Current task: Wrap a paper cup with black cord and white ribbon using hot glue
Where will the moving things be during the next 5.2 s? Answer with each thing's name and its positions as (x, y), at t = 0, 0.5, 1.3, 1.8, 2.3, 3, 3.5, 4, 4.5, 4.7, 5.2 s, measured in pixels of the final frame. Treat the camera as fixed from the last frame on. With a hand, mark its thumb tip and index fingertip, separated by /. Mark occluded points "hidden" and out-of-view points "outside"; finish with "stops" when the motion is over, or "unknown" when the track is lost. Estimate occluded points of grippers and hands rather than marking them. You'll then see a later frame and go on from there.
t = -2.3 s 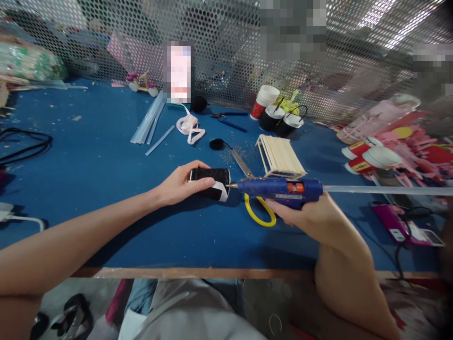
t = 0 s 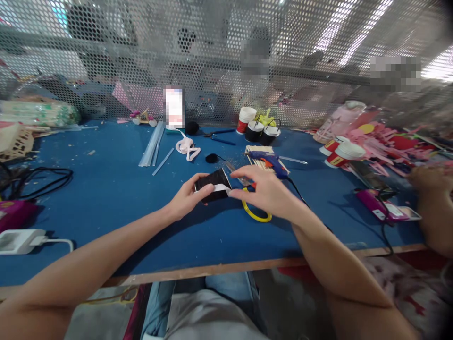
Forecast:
paper cup wrapped in black cord: (213, 185) (221, 190) (219, 201) (219, 207) (218, 211) (218, 213) (219, 212) (219, 210) (218, 218) (217, 220) (211, 210)
white ribbon strip: (221, 188) (221, 192) (224, 196) (223, 199) (223, 202) (223, 203) (222, 201) (222, 200) (223, 207) (224, 208) (222, 202)
left hand: (215, 186)/(214, 179) (220, 202)/(221, 181) (216, 188)/(211, 192) (217, 191)/(209, 195) (216, 192)/(208, 196) (216, 192)/(207, 198) (214, 191)/(204, 196) (213, 189)/(203, 195) (216, 196)/(208, 200) (218, 196)/(219, 197) (215, 185)/(226, 207)
right hand: (233, 189)/(233, 178) (230, 196)/(236, 198) (230, 205)/(233, 205) (230, 209)/(230, 208) (230, 213)/(232, 213) (230, 215)/(234, 216) (231, 213)/(233, 214) (231, 211)/(232, 211) (230, 219)/(233, 220) (231, 221)/(236, 222) (228, 218)/(228, 213)

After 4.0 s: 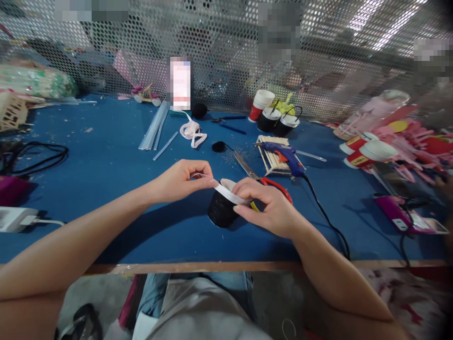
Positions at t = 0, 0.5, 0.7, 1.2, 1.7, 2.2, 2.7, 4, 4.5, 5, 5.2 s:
paper cup wrapped in black cord: (224, 206) (222, 215) (221, 217) (215, 205) (215, 201) (219, 192) (220, 192) (226, 199) (223, 195) (219, 187) (217, 184)
white ribbon strip: (228, 195) (229, 203) (229, 204) (227, 197) (228, 190) (230, 182) (225, 177) (233, 183) (229, 178) (227, 174) (224, 176)
left hand: (218, 182)/(206, 187) (222, 191)/(211, 193) (224, 191)/(224, 191) (222, 177)/(231, 203) (225, 183)/(227, 188) (231, 199)/(227, 179) (233, 209)/(226, 172) (228, 193)/(233, 187) (232, 201)/(228, 185) (229, 206)/(225, 169) (227, 201)/(223, 163)
right hand: (237, 209)/(239, 209) (236, 217)/(239, 219) (237, 221)/(242, 222) (233, 217)/(233, 211) (232, 203)/(232, 207) (237, 195)/(234, 198) (235, 195)/(234, 198) (255, 182)/(239, 194) (239, 185)/(239, 195) (232, 191)/(237, 198) (230, 192)/(236, 200)

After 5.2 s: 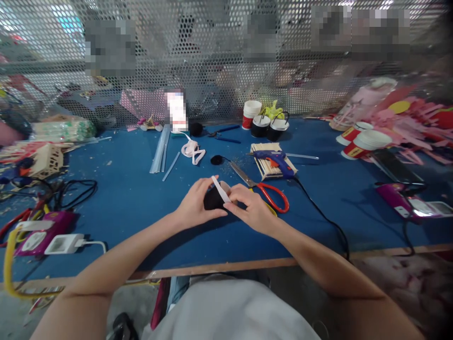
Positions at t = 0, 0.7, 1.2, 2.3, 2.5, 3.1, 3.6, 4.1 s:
paper cup wrapped in black cord: (216, 197) (217, 193) (212, 190) (214, 175) (213, 168) (214, 163) stops
blue hot glue gun: (276, 159) (276, 159) (276, 159) (282, 146) (278, 150) (272, 176) (270, 181) (275, 177)
white ribbon strip: (221, 190) (226, 206) (221, 187) (230, 185) (222, 186) (232, 177) stops
left hand: (225, 211)/(219, 178) (225, 217)/(225, 203) (219, 205)/(214, 177) (217, 187)/(214, 164) (213, 179)/(213, 158) (218, 177)/(211, 151) (217, 177)/(209, 149) (219, 181)/(212, 150)
right hand: (227, 204)/(233, 209) (228, 200)/(225, 199) (238, 194)/(236, 187) (279, 162)/(283, 160) (272, 163)/(276, 164) (259, 187)/(257, 183) (258, 189)/(259, 185) (261, 184)/(262, 183)

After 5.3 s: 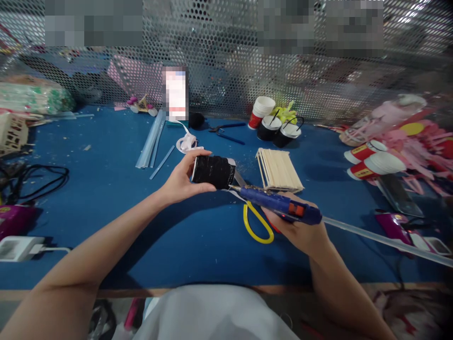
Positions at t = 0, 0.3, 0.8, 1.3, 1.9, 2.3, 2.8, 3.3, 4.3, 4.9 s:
paper cup wrapped in black cord: (214, 171) (213, 171) (216, 175) (219, 181) stops
blue hot glue gun: (282, 205) (280, 207) (290, 200) (293, 196) (295, 197) (291, 199) (293, 197) (294, 197) (301, 192) (296, 196)
white ribbon strip: (234, 192) (233, 195) (235, 198) (236, 207) (236, 203) (236, 201) (237, 206) (237, 207) (235, 207) (233, 207)
left hand: (215, 191)/(211, 155) (215, 192)/(210, 155) (216, 196)/(213, 158) (218, 203)/(220, 164) (218, 200)/(217, 161) (218, 199)/(218, 160) (219, 202)/(219, 163) stops
right hand: (265, 209)/(266, 206) (263, 211)/(267, 209) (268, 205)/(270, 204) (271, 201)/(269, 199) (272, 201)/(271, 197) (271, 202)/(271, 200) (269, 202)/(270, 200) (271, 202)/(267, 200) (273, 199)/(282, 215) (273, 202)/(276, 209)

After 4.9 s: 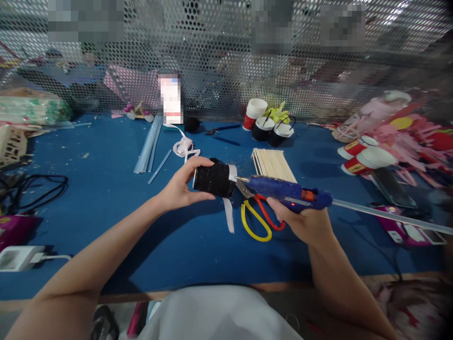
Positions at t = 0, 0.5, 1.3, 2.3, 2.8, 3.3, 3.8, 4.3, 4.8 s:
paper cup wrapped in black cord: (215, 179) (215, 179) (214, 180) (211, 175) (209, 178) (211, 179) (209, 180) (213, 182) (216, 194)
blue hot glue gun: (289, 193) (290, 192) (282, 191) (272, 188) (267, 177) (280, 167) (275, 162) (278, 180) (278, 180)
white ribbon strip: (229, 207) (228, 206) (230, 207) (227, 190) (225, 186) (226, 188) (226, 187) (226, 181) (228, 191)
left hand: (214, 200)/(213, 166) (214, 200)/(213, 166) (214, 201)/(213, 166) (214, 191)/(207, 165) (213, 190)/(206, 168) (214, 191)/(207, 170) (214, 192)/(207, 172) (216, 191)/(208, 177) (226, 203)/(218, 179)
right hand: (268, 200)/(271, 206) (269, 201)/(271, 206) (261, 201)/(261, 204) (258, 197)/(259, 207) (260, 184)/(263, 189) (273, 172)/(280, 180) (275, 165)/(283, 169) (239, 194)/(238, 183) (228, 204)/(234, 207)

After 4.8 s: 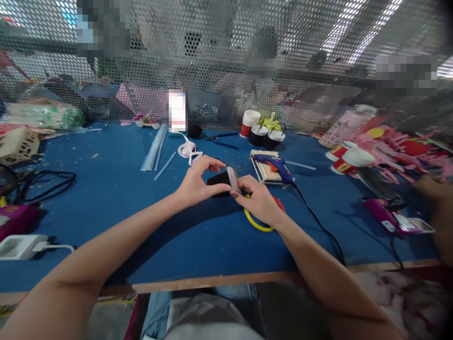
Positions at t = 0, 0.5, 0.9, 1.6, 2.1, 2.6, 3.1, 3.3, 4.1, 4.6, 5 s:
paper cup wrapped in black cord: (222, 182) (221, 190) (219, 194) (218, 198) (217, 197) (218, 194) (221, 185) (222, 184) (223, 189) (223, 194) (218, 196)
white ribbon strip: (232, 178) (230, 184) (230, 187) (229, 192) (229, 193) (228, 187) (230, 182) (232, 180) (231, 187) (230, 190) (229, 192)
left hand: (231, 187)/(223, 167) (225, 175)/(222, 178) (226, 177)/(221, 179) (228, 180)/(220, 180) (228, 181)/(232, 182) (229, 180)/(229, 176) (233, 197)/(229, 166) (232, 194)/(232, 167) (229, 182)/(226, 184) (226, 182)/(223, 185) (227, 182)/(222, 174)
right hand: (233, 192)/(238, 195) (233, 197)/(237, 199) (233, 199)/(237, 201) (232, 205)/(237, 207) (232, 207)/(236, 209) (233, 197)/(234, 201) (236, 195)/(238, 197) (237, 193)/(238, 196) (235, 195)/(237, 198) (234, 197)/(236, 201) (234, 201)/(237, 206)

